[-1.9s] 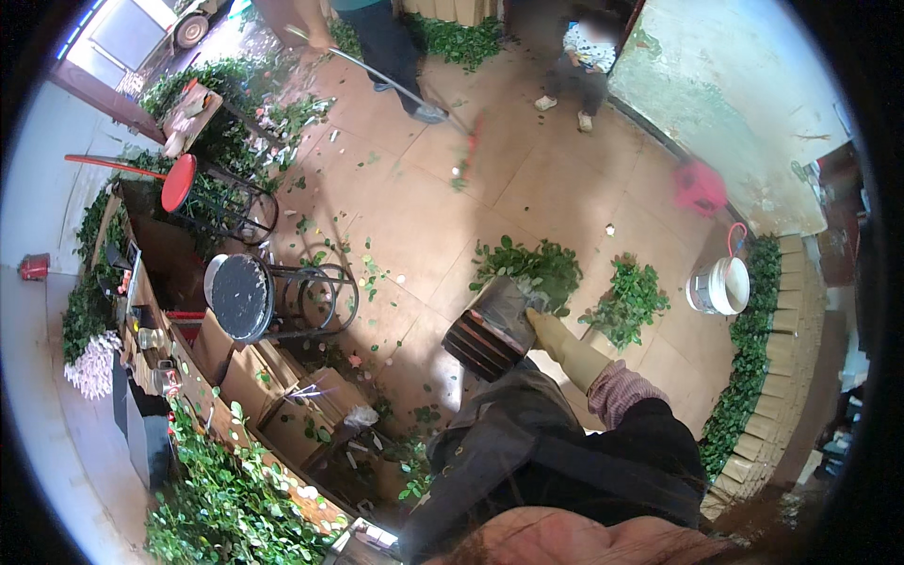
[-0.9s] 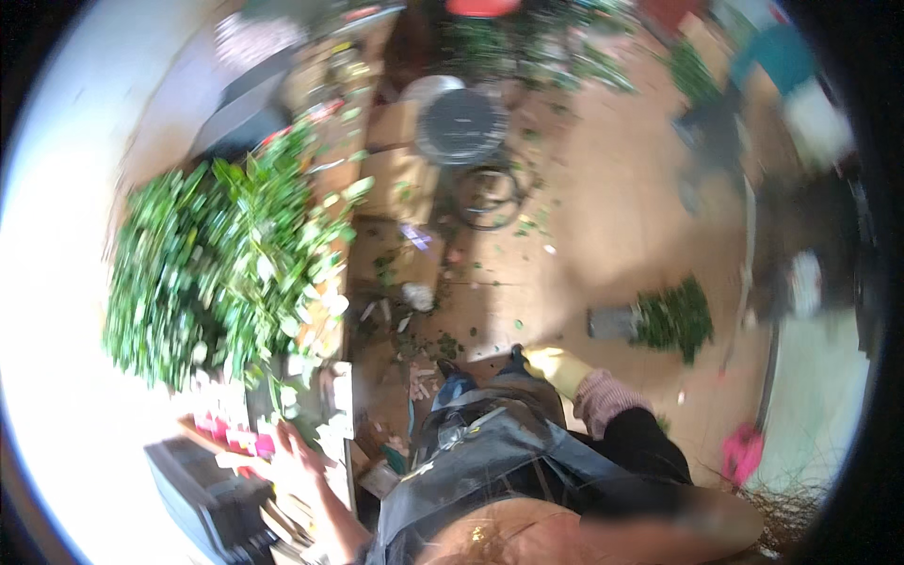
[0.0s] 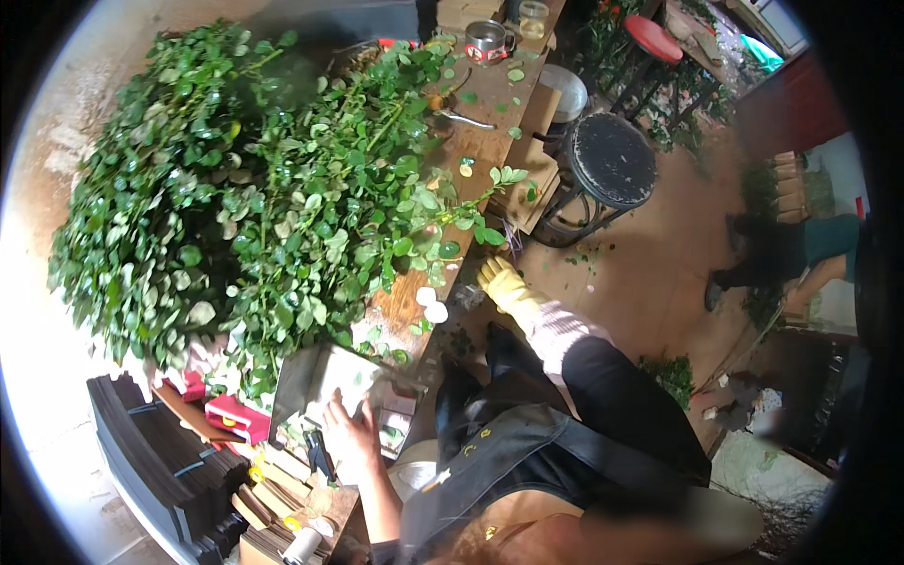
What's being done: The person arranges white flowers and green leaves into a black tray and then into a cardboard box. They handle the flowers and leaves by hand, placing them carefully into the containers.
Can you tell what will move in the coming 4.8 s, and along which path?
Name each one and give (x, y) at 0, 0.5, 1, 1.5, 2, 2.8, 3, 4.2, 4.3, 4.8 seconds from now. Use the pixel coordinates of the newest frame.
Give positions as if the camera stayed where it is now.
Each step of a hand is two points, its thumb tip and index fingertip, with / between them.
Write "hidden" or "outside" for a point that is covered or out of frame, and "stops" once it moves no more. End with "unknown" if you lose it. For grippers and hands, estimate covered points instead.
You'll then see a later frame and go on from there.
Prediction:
long corrugated cardboard sheet: hidden hidden (586, 317) (581, 309) (511, 323) (325, 390) (331, 390) (329, 354) (329, 354) (316, 310)
green leaf sprig: hidden hidden (596, 271) (622, 303) hidden hidden hidden hidden hidden hidden
left hand: (365, 395)/(334, 389) (360, 401)/(338, 400) (423, 360)/(415, 345) (541, 328)/(551, 308) (502, 343)/(497, 328) (330, 429)/(366, 431) (342, 425)/(363, 437) (378, 380)/(333, 360) (382, 371)/(338, 352) (353, 364)/(326, 354)
right hand: (489, 300)/(479, 265) (496, 302)/(487, 278) (585, 291)/(585, 293) (633, 328)/(633, 307) (558, 314)/(530, 316) (278, 391)/(276, 389) (287, 390)/(287, 389) (374, 419)/(359, 410) (366, 438)/(353, 433) (294, 451)/(286, 451)

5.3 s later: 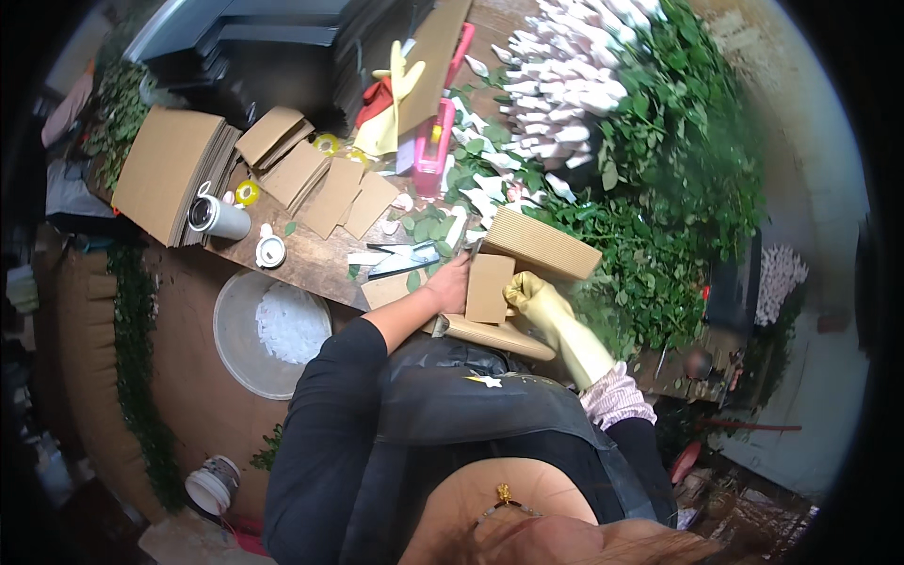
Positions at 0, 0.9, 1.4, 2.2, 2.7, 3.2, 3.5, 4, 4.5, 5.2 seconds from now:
long corrugated cardboard sheet: (528, 268) (524, 283) (513, 298) (513, 295) (520, 283) stops
small cardboard insert: (489, 288) (471, 287) (465, 296) (468, 294) (472, 289) (475, 284) (475, 284) hidden hidden hidden
white rose with leafy stem: hidden hidden hidden (588, 235) (521, 322) (508, 326) stops
left hand: (480, 299)/(485, 281) (455, 309)/(468, 281) (444, 318)/(466, 289) (450, 317)/(469, 288) (462, 320)/(470, 269) (461, 321)/(471, 305) (457, 325)/(462, 310) (461, 330)/(486, 285) (462, 329)/(476, 305) (462, 313)/(471, 308)
right hand: (508, 290)/(511, 296) (496, 358)/(493, 324) (565, 340)/(562, 338) (622, 226)/(623, 213) (595, 342)/(586, 333) (613, 254)/(614, 244) (658, 242)/(659, 229) (560, 345)/(556, 339) (541, 345)/(540, 340) (702, 173)/(708, 159)

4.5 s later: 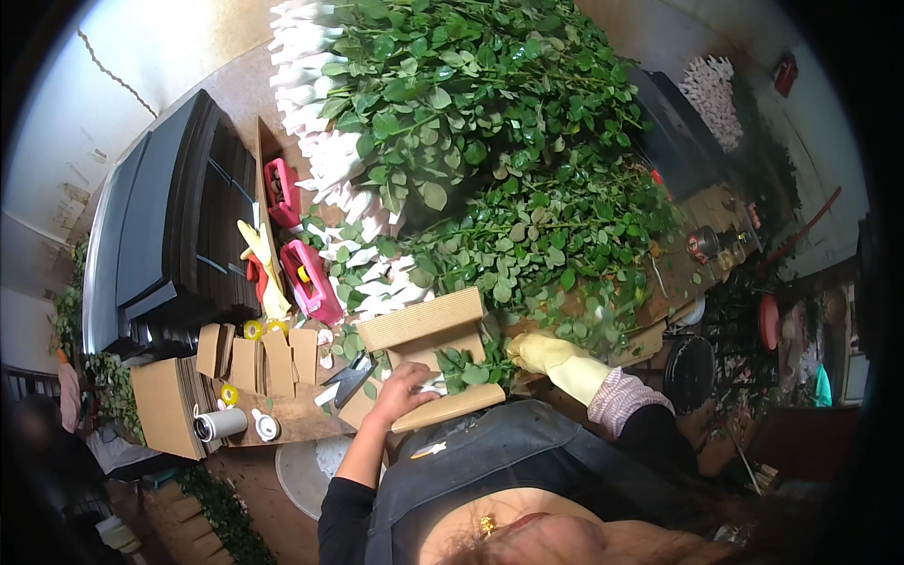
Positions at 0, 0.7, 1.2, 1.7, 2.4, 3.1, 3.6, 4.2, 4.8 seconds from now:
small bunch of white roses: hidden (451, 81) (489, 183) (490, 246) (481, 358) (491, 361) (474, 363) (477, 361) (468, 361)
small bunch of white roses: hidden hidden hidden hidden hidden (480, 258) (478, 330) (486, 328) (446, 347)
left hand: (435, 399)/(432, 373) (428, 386)/(433, 377) (429, 380)/(431, 373) (433, 376)/(434, 370) (428, 378)/(422, 357) (426, 366)/(419, 357) (434, 363)/(409, 340) (429, 353)/(416, 339) (426, 352)/(418, 342)
right hand: (517, 362)/(515, 357) (514, 97)/(507, 80) (601, 197)/(593, 170) (576, 237)/(564, 215) (540, 343)/(527, 331) (572, 230)/(554, 212) (558, 307)/(549, 306) (558, 322)/(545, 320) (586, 299)/(562, 294)

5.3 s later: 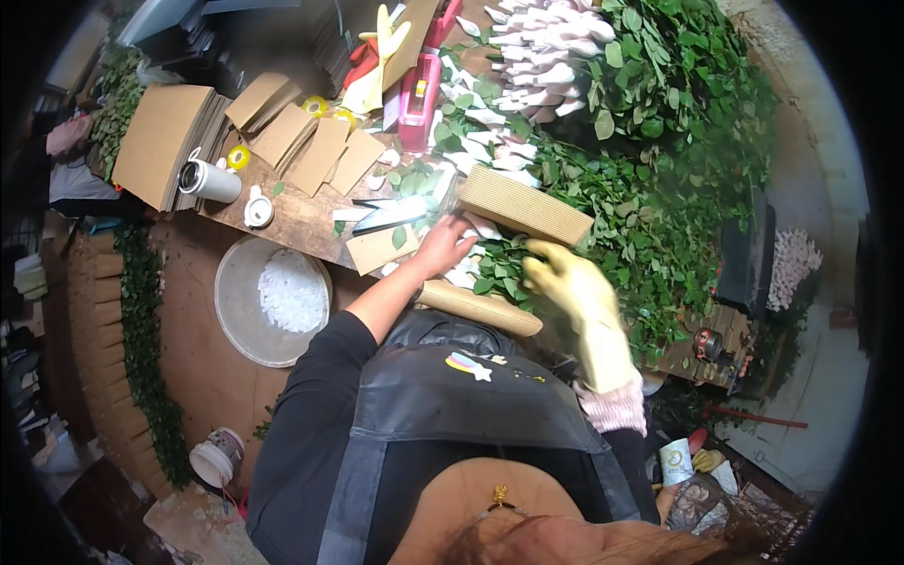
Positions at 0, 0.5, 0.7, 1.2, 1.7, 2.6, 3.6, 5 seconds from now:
small bunch of white roses: (497, 275) (482, 272) (482, 272) (482, 272) (479, 278) (476, 279) (463, 274) (465, 267)
small bunch of white roses: (497, 243) (489, 236) (488, 237) (483, 238) (479, 240) (476, 247) (482, 241) (482, 241)
white mesh bud sleeves: hidden hidden hidden (441, 231) (435, 248) (421, 253) (408, 299) hidden
left hand: (476, 241)/(468, 230) (473, 225)/(467, 227) (451, 221)/(452, 228) (456, 227)/(454, 231) (451, 258)/(437, 251) (441, 259)/(435, 261) (413, 260)/(408, 267) (449, 285)/(453, 240)
right hand: (536, 264)/(541, 251) (494, 245)/(504, 236) (493, 245)/(506, 234) (486, 239)/(499, 228) (481, 261)/(497, 243) (483, 268)/(500, 253) (480, 288)/(481, 282) (475, 278)/(477, 273)

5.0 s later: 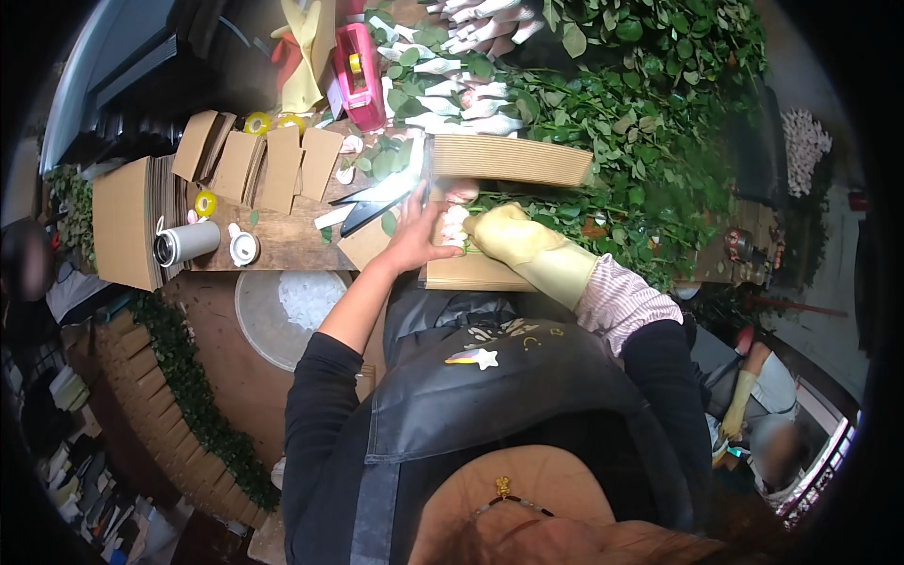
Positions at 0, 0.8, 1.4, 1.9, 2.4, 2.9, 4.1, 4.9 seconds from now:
left hand: (456, 252)/(446, 205) (457, 237)/(448, 199) (463, 221)/(453, 206) (458, 218)/(437, 184) (456, 208)/(445, 189) (455, 210)/(448, 192) (433, 217)/(436, 188) (453, 218)/(437, 178)
right hand: (481, 236)/(482, 230) (473, 220)/(476, 212) (497, 224)/(498, 207) (471, 207)/(472, 202) (480, 202)/(473, 189) (484, 212)/(472, 187) (467, 241)/(468, 224) (467, 248)/(471, 233)

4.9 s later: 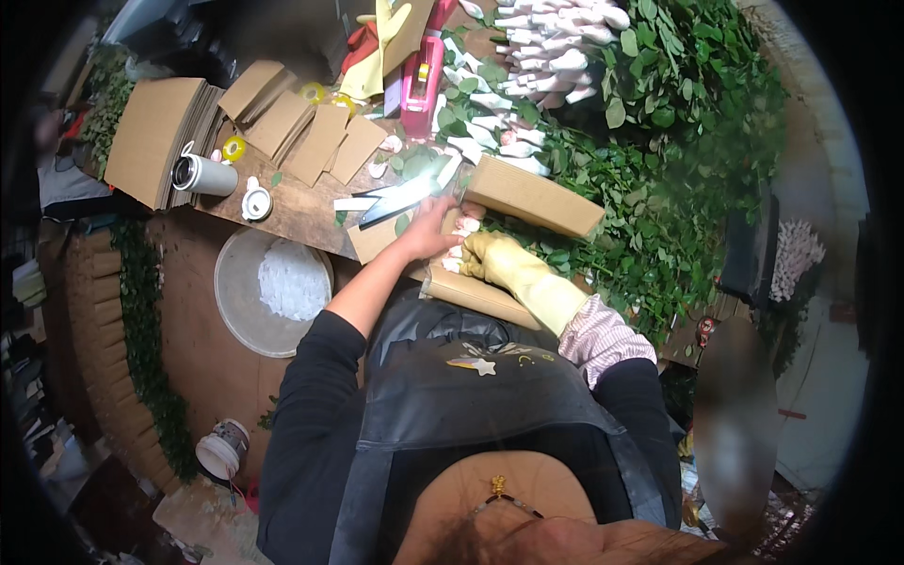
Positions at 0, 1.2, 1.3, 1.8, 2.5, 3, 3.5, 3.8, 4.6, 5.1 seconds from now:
small bunch of white roses: (459, 256) (485, 264) hidden hidden hidden hidden hidden hidden hidden hidden
long corrugated cardboard sheet: (410, 28) outside (464, 36) (526, 164) (539, 179) (521, 184) (569, 194) (547, 175) (510, 196) (503, 191)
small cardboard insert: (357, 148) (357, 148) (357, 148) (357, 148) (357, 148) (357, 148) (381, 151) (358, 166) (467, 255) (476, 252)
left hand: (460, 242)/(455, 202) (409, 55)/(415, 52) (469, 190)/(481, 193) (447, 234)/(439, 236) (482, 258)/(502, 234) (484, 268)/(487, 240) (501, 255)/(509, 222) (501, 251)/(508, 227) (449, 252)/(457, 231) (459, 253)/(470, 240)
right hand: (466, 271)/(473, 259) (510, 266)/(509, 231) (532, 259)/(514, 223) (544, 276)/(546, 273) (487, 278)/(494, 271) (487, 211)/(495, 196) (377, 143)/(377, 134) (383, 167)/(381, 153) (485, 250)/(486, 264) (490, 251)/(495, 242)

